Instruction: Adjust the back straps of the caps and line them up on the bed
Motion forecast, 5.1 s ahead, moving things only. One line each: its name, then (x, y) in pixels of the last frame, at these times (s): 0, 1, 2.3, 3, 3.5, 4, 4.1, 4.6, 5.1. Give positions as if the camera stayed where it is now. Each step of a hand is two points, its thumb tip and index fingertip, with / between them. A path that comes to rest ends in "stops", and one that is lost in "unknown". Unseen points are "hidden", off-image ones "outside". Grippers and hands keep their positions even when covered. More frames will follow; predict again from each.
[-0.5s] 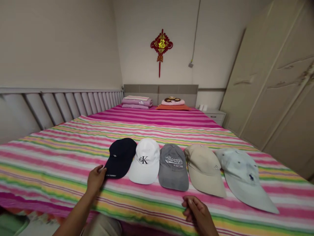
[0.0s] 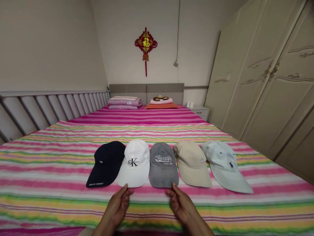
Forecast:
left hand: (128, 185)/(127, 188) (132, 186)/(133, 190) (106, 186)/(104, 189) (107, 188)/(105, 191) (107, 188)/(106, 191) (107, 188)/(106, 191) stops
right hand: (170, 181)/(172, 188) (173, 184)/(175, 187) (175, 193)/(175, 191) (184, 188)/(184, 190) (201, 183)/(203, 185) unknown

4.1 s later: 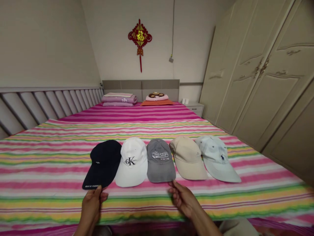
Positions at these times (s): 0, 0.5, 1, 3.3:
navy baseball cap: (104, 163) (104, 164) (104, 164) (99, 169)
left hand: (103, 185)/(102, 188) (103, 185)/(102, 189) (103, 186)/(102, 190) (122, 208)/(118, 186)
right hand: (173, 179)/(172, 184) (173, 179)/(175, 180) (144, 183)/(142, 187) unknown

